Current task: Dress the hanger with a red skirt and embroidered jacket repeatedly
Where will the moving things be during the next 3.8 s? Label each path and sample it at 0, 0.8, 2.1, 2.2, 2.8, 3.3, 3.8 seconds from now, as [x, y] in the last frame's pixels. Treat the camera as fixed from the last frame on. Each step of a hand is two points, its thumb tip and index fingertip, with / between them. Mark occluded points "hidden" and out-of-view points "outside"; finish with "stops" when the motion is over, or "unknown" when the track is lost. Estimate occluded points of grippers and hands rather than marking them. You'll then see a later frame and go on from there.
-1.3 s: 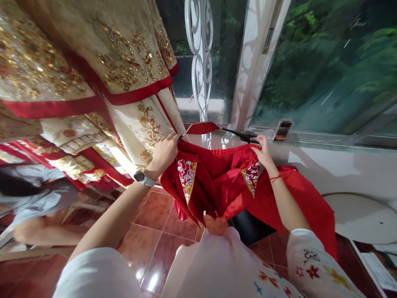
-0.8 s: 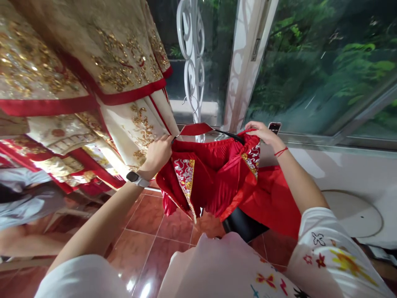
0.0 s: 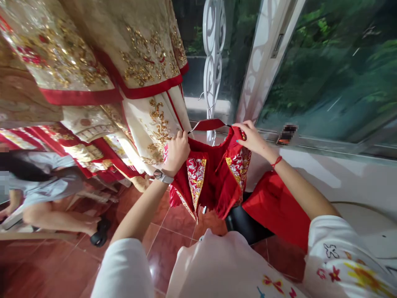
left hand: [184, 142]/[186, 137] [187, 154]/[189, 136] [209, 207]/[214, 206] [209, 208]/[214, 207] [208, 210]/[212, 208] [207, 210]/[210, 208] [212, 191]/[209, 188]
right hand: [238, 138]/[230, 126] [215, 176]/[214, 170] [213, 195]/[213, 200] [214, 195]/[214, 200] [212, 194]/[214, 199] [214, 190]/[214, 193] [213, 186]/[212, 191]

